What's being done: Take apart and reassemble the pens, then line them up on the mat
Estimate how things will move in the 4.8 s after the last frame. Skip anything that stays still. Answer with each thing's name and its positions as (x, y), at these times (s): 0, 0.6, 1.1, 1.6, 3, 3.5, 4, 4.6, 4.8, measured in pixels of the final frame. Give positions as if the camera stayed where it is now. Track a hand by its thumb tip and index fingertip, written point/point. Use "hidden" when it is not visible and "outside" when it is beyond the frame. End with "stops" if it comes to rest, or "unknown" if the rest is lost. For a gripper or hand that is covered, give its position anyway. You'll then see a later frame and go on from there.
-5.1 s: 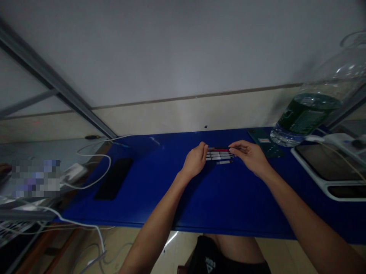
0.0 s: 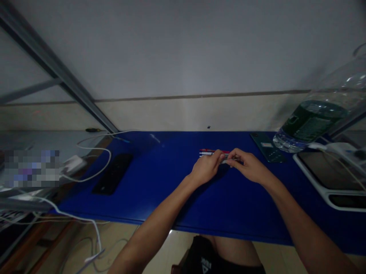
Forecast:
white pen: (222, 161) (226, 158) (213, 148) (219, 146) (268, 152) (266, 156) (266, 154) (263, 155) (263, 155)
left hand: (224, 158)/(224, 158) (229, 163)/(227, 163) (212, 143)/(213, 141) (217, 147)/(214, 145) (110, 188)/(94, 187) (120, 184)/(108, 178) unknown
right hand: (226, 160)/(229, 163) (228, 158)/(231, 164) (226, 156)/(222, 154) (235, 148)/(230, 145) (287, 133)/(277, 149) (287, 135)/(276, 154) (285, 134)/(275, 153) (280, 135)/(273, 151) (280, 136)/(272, 151)

